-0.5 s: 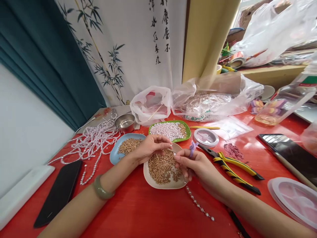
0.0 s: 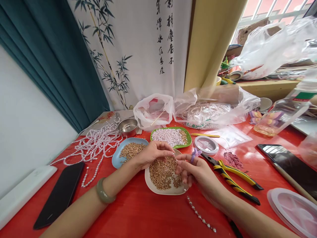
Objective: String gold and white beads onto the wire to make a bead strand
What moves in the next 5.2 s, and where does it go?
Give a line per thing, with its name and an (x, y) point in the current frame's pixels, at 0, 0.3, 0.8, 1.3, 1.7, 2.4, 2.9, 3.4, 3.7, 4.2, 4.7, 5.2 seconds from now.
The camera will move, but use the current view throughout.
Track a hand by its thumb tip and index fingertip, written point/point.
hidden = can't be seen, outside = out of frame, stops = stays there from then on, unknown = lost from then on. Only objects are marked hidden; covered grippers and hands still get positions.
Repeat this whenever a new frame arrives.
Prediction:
gold and white bead strand on wire: (193, 207) (192, 209) (191, 209) (191, 206) (191, 206) (187, 208) (188, 209) (188, 209) (188, 210) (187, 208) (188, 208) (187, 203)
left hand: (175, 154)/(175, 153) (177, 159)/(177, 156) (176, 158)/(176, 157) (173, 152)/(175, 153) (174, 170)/(175, 170) (178, 156)/(179, 156) (177, 156)/(177, 155) (176, 156)/(177, 155) (176, 156)/(178, 155) (177, 156)/(178, 156) (178, 157)/(179, 156) (175, 156)/(178, 152)
right hand: (177, 161)/(177, 160) (177, 160)/(178, 162) (176, 161)/(174, 159) (176, 163)/(178, 165) (179, 160)/(181, 165) (176, 166)/(178, 170) (176, 166)/(181, 174) (177, 166)/(180, 172) (176, 166)/(181, 172) (176, 165)/(181, 173) (176, 164)/(180, 172) (173, 163)/(176, 169)

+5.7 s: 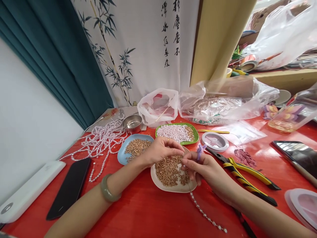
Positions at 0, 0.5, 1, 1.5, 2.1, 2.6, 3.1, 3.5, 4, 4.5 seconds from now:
gold and white bead strand on wire: (195, 202) (195, 202) (196, 203) (195, 203) (196, 204) (196, 204) (199, 209) (201, 213) (202, 215) (199, 212)
white bead: hidden hidden hidden hidden hidden hidden (179, 145) (182, 152) (183, 153) (185, 154)
left hand: (185, 155)/(185, 153) (158, 136)/(162, 139) (163, 139)/(166, 140) (162, 140)/(165, 142) (156, 139)/(164, 141) (160, 143)/(163, 143) (177, 146)/(180, 143) (182, 151)/(184, 148) (182, 153)/(182, 149) (184, 155)/(183, 151)
right hand: (181, 159)/(184, 166) (181, 159)/(184, 166) (181, 160)/(184, 166) (180, 159)/(183, 166) (182, 160)/(184, 167) (181, 160)/(185, 168) (183, 161)/(186, 170) (183, 162)/(188, 171) (184, 164)/(186, 169) (184, 166)/(187, 173)

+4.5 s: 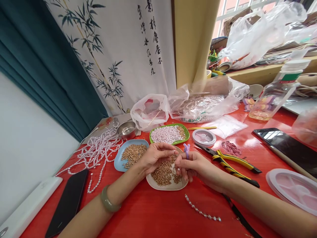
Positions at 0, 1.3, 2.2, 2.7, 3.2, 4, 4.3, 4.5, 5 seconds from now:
left hand: (175, 153)/(174, 150) (176, 153)/(175, 149) (166, 157)/(167, 156) (164, 158)/(165, 158) (170, 153)/(170, 153) (172, 154)/(172, 154) (172, 154)/(172, 154) (172, 154)/(171, 152) (168, 158)/(169, 158)
right hand: (175, 163)/(179, 169) (175, 160)/(178, 166) (175, 157)/(178, 161) (176, 158)/(179, 162) (173, 161)/(177, 167) (176, 162)/(177, 165) (175, 161)/(177, 165) (174, 161)/(176, 165) (172, 159)/(175, 166)

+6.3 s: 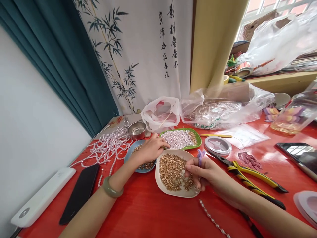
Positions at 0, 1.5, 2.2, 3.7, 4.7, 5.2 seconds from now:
gold and white bead strand on wire: (206, 212) (212, 216) (210, 215) (207, 213) (211, 218) (213, 218)
left hand: (164, 148)/(173, 148) (184, 159)/(183, 156) (184, 159)/(183, 155) (187, 161)/(189, 162) (181, 156)/(183, 156) (184, 158)/(182, 156)
right hand: (184, 164)/(187, 174) (187, 166)/(190, 173) (187, 165)/(191, 174) (185, 163)/(184, 168) (187, 163)/(189, 170) (187, 162)/(189, 171)

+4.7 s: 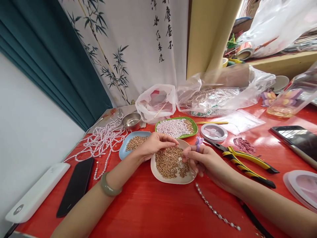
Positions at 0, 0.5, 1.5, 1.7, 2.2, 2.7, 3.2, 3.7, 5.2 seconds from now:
left hand: (177, 145)/(179, 144) (180, 146)/(178, 145) (174, 140)/(175, 138) (158, 133)/(163, 134) (160, 137)/(163, 138) (180, 146)/(181, 144) (181, 147)/(180, 143) (180, 148)/(181, 147) (182, 151)/(182, 150)

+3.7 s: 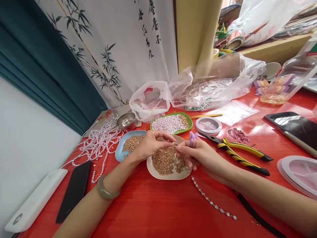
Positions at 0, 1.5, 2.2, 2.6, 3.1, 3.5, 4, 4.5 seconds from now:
left hand: (174, 144)/(175, 143) (176, 146)/(176, 145) (174, 146)/(176, 145) (170, 157)/(172, 157) (174, 142)/(175, 142) stops

